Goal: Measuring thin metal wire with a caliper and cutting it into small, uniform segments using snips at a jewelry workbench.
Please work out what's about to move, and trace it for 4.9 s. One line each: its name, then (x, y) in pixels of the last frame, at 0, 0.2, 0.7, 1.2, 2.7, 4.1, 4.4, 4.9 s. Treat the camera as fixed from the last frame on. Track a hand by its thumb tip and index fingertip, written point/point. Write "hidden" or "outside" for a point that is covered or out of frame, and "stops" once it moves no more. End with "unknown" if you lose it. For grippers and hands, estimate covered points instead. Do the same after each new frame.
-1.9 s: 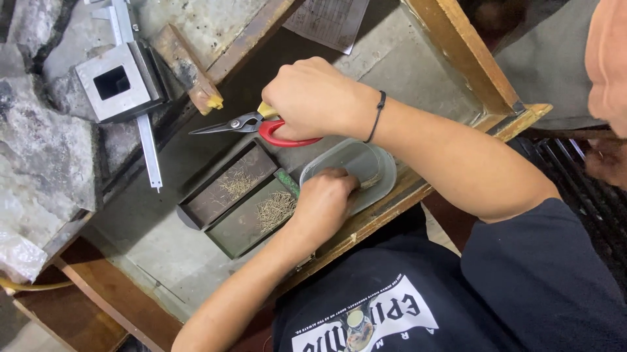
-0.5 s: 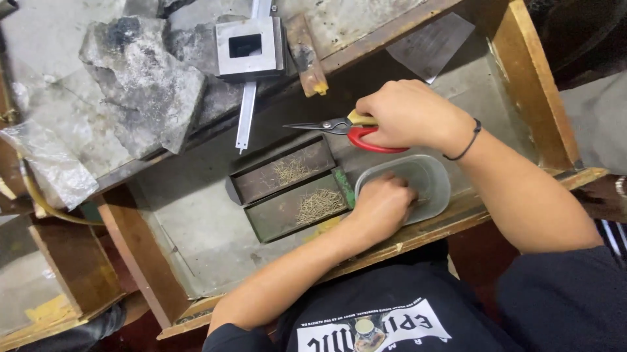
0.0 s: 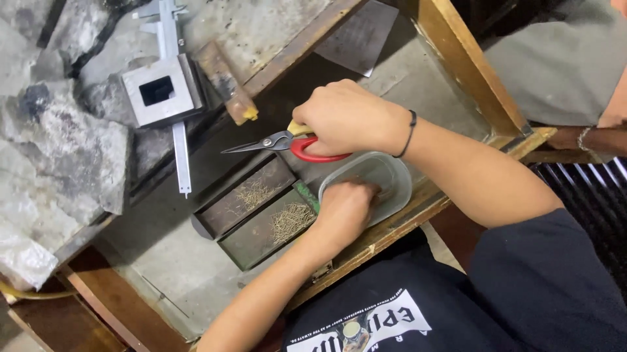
snips with red and yellow handles: (286, 141) (286, 141) (272, 163) (241, 250) (240, 247) (254, 231) (262, 189) (257, 165)
small bunch of thin gold wires: hidden hidden hidden (223, 215) (216, 216) (222, 217) (237, 215) (244, 208)
left hand: (370, 200)/(369, 201) (364, 200)/(364, 203) (324, 213)/(325, 209) (223, 215)/(227, 209) (220, 215)/(224, 208) (223, 218)/(222, 213) (229, 222)/(230, 217) (245, 217)/(244, 215)
right hand: (308, 148)/(309, 131) (308, 149)/(308, 130) (303, 159)/(306, 146) (217, 250)/(227, 231) (218, 227)/(225, 228) (234, 225)/(238, 217) (246, 210)/(251, 200) (243, 200)/(251, 188)

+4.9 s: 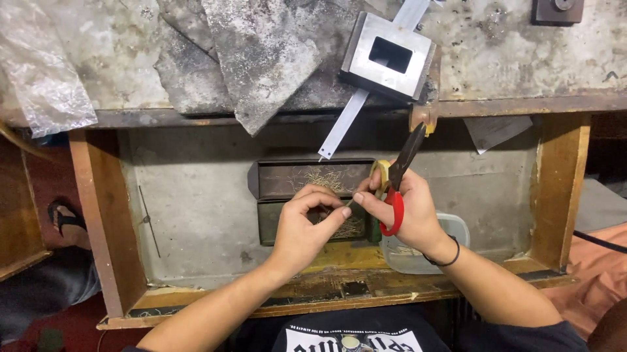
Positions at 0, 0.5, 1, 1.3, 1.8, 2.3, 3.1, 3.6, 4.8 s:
snips with red and yellow handles: (396, 176) (397, 168) (402, 167) (402, 162) (394, 172) (404, 181) (377, 202) (374, 196) (365, 198)
small bunch of thin gold wires: (350, 202) (333, 193) (319, 170) (321, 169) (322, 168) (321, 167) (322, 168) (322, 168) (321, 176)
left hand: (347, 211)/(343, 208) (333, 203)/(330, 206) (319, 179)/(311, 186) (321, 179)/(312, 183) (320, 176)/(312, 181) (321, 177)/(313, 180) (322, 177)/(314, 179) (321, 177)/(315, 180) (321, 185)/(313, 188)
right hand: (354, 195)/(371, 190) (357, 188)/(371, 181) (364, 182)/(379, 176) (366, 181)/(380, 173) (366, 182)/(376, 172) (388, 193)/(405, 186) (376, 228)/(386, 217) (365, 220)/(373, 210) (359, 220)/(375, 217)

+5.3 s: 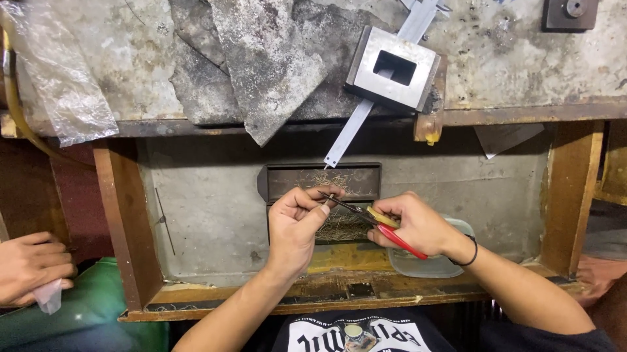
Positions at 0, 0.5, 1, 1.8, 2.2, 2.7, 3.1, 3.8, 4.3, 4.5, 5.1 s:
snips with red and yellow handles: (370, 218) (371, 219) (368, 220) (367, 207) (378, 203) (400, 196) (402, 196) (404, 196) (405, 198) (408, 196) (414, 191)
small bunch of thin gold wires: (328, 199) (326, 202) (325, 204) (324, 211) (325, 220) hidden hidden hidden hidden hidden hidden
left hand: (331, 207)/(319, 211) (330, 207)/(320, 214) (328, 208)/(319, 215) (322, 218)/(317, 222) (322, 228)/(318, 226) (324, 236)/(323, 234) (326, 241)/(325, 234) (331, 255)/(326, 259) (337, 253)/(331, 255) (324, 230)/(328, 227) (284, 272)/(299, 268)
right hand: (371, 239)/(383, 234) (372, 239)/(384, 236) (367, 239)/(385, 236) (371, 226)/(395, 225) (384, 225)/(404, 225) (414, 213)/(423, 207) (419, 216)/(425, 205) (416, 209)/(444, 211) (403, 215)/(442, 212) (401, 218)/(448, 214) (407, 208)/(448, 209)

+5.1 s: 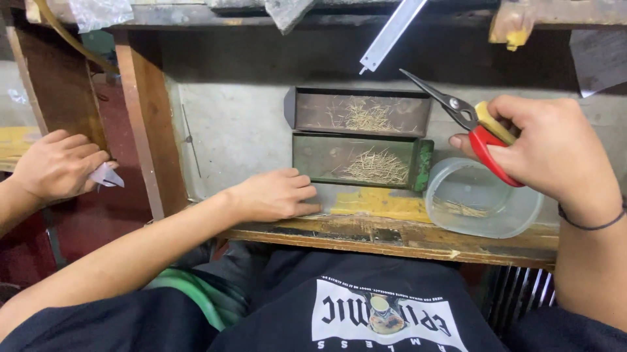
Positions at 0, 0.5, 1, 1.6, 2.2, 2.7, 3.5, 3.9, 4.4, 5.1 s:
snips with red and yellow handles: (470, 118) (468, 115) (468, 117) (463, 123) (473, 125) (468, 126) (475, 116) (495, 108) (510, 106) (491, 106)
left hand: (304, 206)/(321, 205) (307, 206)/(317, 207) (314, 207)/(316, 205) (350, 165)/(368, 159) (338, 172)/(364, 149) (382, 177)/(393, 171) (475, 207)/(464, 216) (474, 215)/(471, 224) (474, 215)/(474, 221) (470, 209)/(482, 213)
right hand: (457, 141)/(513, 143) (454, 144)/(496, 140) (452, 147)/(500, 146) (444, 151)/(510, 147) (467, 145)/(525, 147) (481, 152)/(495, 130) (489, 144)/(506, 128) (474, 134)/(541, 134) (486, 133)/(556, 135) (523, 133)/(544, 123)

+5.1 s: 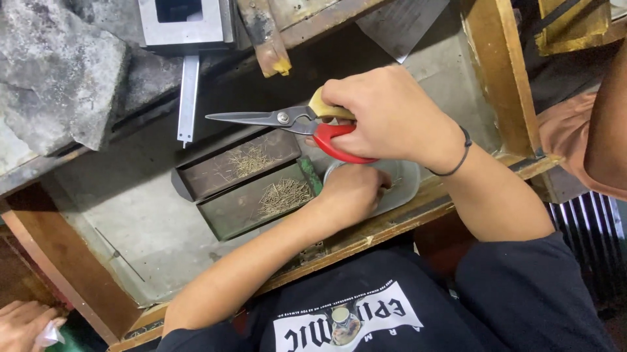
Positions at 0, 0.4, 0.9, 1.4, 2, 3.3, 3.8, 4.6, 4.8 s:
snips with red and yellow handles: (306, 120) (306, 120) (309, 117) (311, 118) (292, 212) (270, 210) (287, 166) (296, 136) (296, 132)
small bunch of thin gold wires: hidden hidden hidden (389, 183) (271, 175) (246, 179) (264, 183) (265, 173) (261, 170)
left hand: (373, 192)/(387, 190) (374, 195)/(375, 197) (374, 196)/(381, 191) (383, 188)/(385, 188) (269, 180)/(270, 170) (255, 186)/(255, 173) (267, 187)/(267, 179) (267, 186)/(263, 179) (259, 179)/(256, 177)
right hand: (344, 127)/(348, 115) (343, 125)/(350, 114) (342, 123)/(355, 114) (346, 126)/(353, 115) (260, 205)/(278, 187) (239, 187)/(256, 190) (265, 179)/(275, 169) (265, 163)/(279, 153) (264, 160)/(278, 149)

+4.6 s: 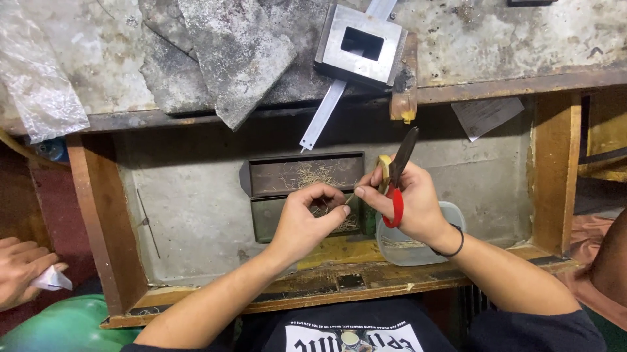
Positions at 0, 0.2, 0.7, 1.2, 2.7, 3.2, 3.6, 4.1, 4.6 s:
snips with red and yellow handles: (394, 178) (398, 175) (371, 153) (350, 160) (394, 165) (396, 164) (399, 164) (400, 162) (377, 169)
small bunch of thin gold wires: (350, 198) (351, 195) (330, 187) (314, 181) (307, 158) stops
left hand: (346, 210)/(345, 203) (348, 203)/(344, 200) (329, 195)/(324, 196) (311, 186)/(309, 189) (306, 166)/(299, 172) (307, 165)/(301, 169) stops
right hand: (355, 191)/(371, 186) (357, 188)/(374, 183) (337, 181)/(353, 175) (319, 175)/(331, 169) (362, 177)/(377, 174) (364, 175)/(379, 174) (365, 176)/(380, 173) (366, 174)/(381, 171) (363, 182)/(375, 177)

